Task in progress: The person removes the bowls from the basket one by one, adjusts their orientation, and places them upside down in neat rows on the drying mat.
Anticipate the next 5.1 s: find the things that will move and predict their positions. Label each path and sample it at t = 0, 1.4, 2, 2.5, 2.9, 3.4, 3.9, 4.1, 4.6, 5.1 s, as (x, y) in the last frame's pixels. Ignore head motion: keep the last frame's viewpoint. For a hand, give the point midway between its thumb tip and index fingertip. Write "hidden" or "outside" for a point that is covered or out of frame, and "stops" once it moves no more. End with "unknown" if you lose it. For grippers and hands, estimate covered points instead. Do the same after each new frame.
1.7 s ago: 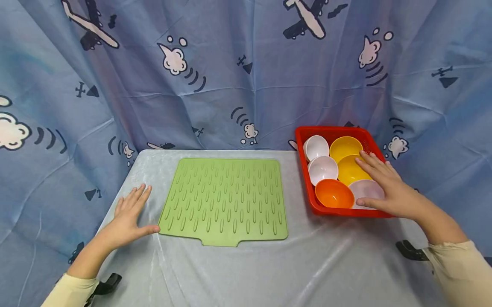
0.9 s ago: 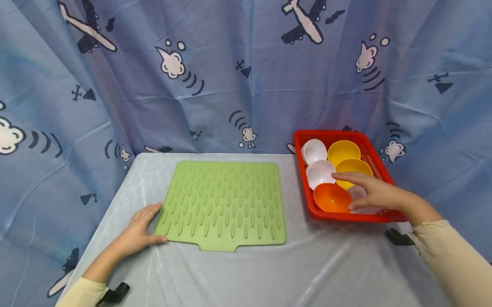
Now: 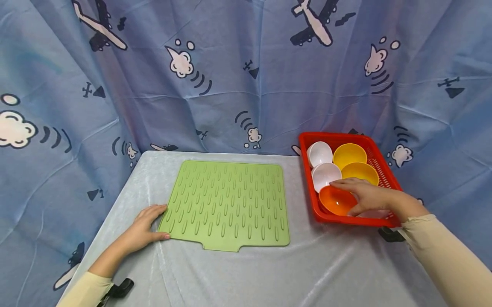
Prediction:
orange bowl: (338, 200) (339, 187) (301, 199) (278, 212) (272, 215) (268, 216) (264, 218) (263, 218) (252, 207) (253, 215)
left hand: (178, 220) (179, 218) (178, 219) (199, 205) (230, 208) (252, 216) (258, 222) (259, 222) (249, 213) (251, 222)
right hand: (346, 201) (343, 187) (307, 198) (284, 211) (278, 215) (274, 217) (270, 218) (268, 219) (282, 201) (272, 214)

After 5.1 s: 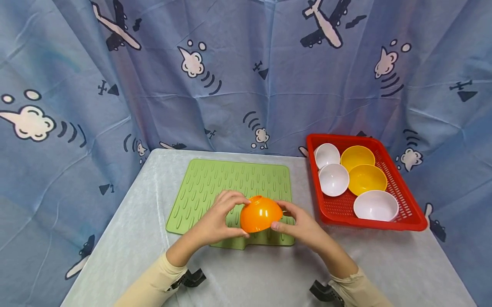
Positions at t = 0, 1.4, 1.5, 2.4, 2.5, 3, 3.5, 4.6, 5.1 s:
orange bowl: (261, 214) (217, 181) (215, 178) (203, 169) (202, 170) stops
left hand: (259, 220) (213, 180) (211, 178) (201, 168) (200, 169) (200, 170) (198, 172) (209, 165) (209, 165)
right hand: (280, 213) (235, 181) (232, 179) (220, 170) stops

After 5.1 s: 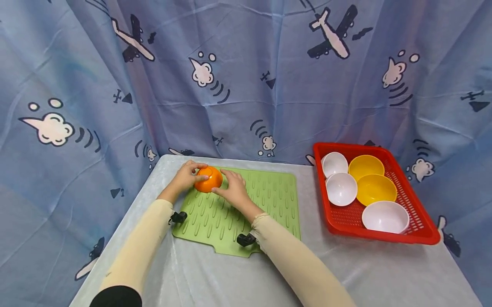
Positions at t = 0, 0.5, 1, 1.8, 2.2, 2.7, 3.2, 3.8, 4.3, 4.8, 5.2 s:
small white bowl: (341, 189) (341, 189) (341, 189) (341, 189) (341, 189) (341, 189) (342, 187) (341, 189) (343, 180) (339, 170) (316, 179)
right hand: (225, 178) (234, 181) (263, 186) (324, 181) (341, 182) (347, 184) (348, 186) (348, 190) (350, 180) (345, 170) (323, 181)

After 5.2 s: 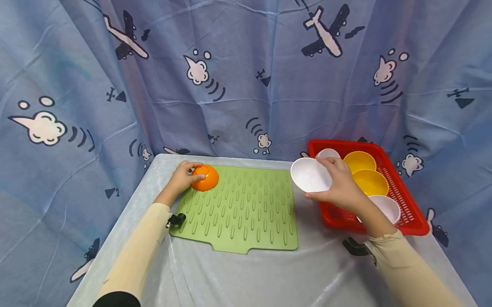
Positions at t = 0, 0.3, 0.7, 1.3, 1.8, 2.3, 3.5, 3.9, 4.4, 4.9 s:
small white bowl: (311, 176) (295, 187) (279, 199) (270, 206) (266, 204) (263, 201) (263, 202) (261, 202) (257, 199) (249, 188)
left hand: (213, 170) (212, 169) (219, 171) (265, 208) (261, 205) (261, 207) (258, 203) (257, 203) (254, 199) (247, 187)
right hand: (318, 177) (303, 189) (288, 201) (279, 208) (284, 202) (286, 199) (281, 203) (279, 205) (275, 202) (267, 190)

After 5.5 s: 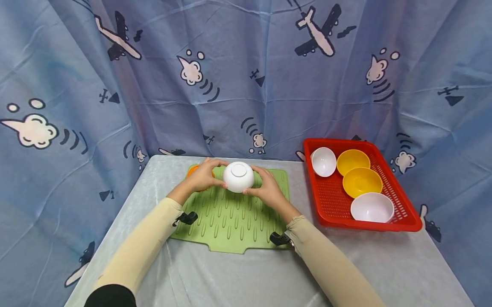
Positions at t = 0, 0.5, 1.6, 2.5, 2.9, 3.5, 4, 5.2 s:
small white bowl: (324, 162) (324, 162) (324, 162) (324, 162) (324, 162) (321, 161) (322, 161) (332, 147)
right hand: (255, 178) (250, 175) (249, 178) (305, 137) (331, 155) (329, 162) (332, 163) (339, 148)

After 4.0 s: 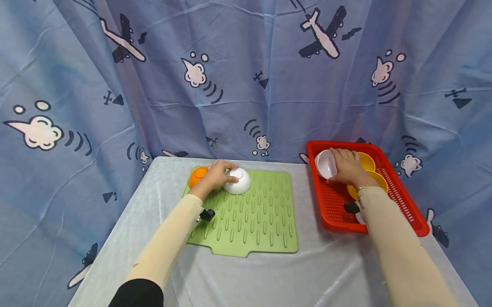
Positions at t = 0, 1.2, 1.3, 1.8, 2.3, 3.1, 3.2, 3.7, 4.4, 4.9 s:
small white bowl: (327, 164) (336, 149) (334, 150) (313, 166) (292, 185) (281, 203) (280, 204) (276, 207) (274, 207) (272, 205)
left hand: (247, 174) (247, 174) (247, 174) (247, 174) (247, 173) (249, 177) (253, 182) (267, 204) (267, 210) (265, 205)
right hand: (336, 165) (344, 151) (342, 152) (320, 168) (300, 188) (289, 204) (288, 205) (285, 208) (283, 209) (290, 200)

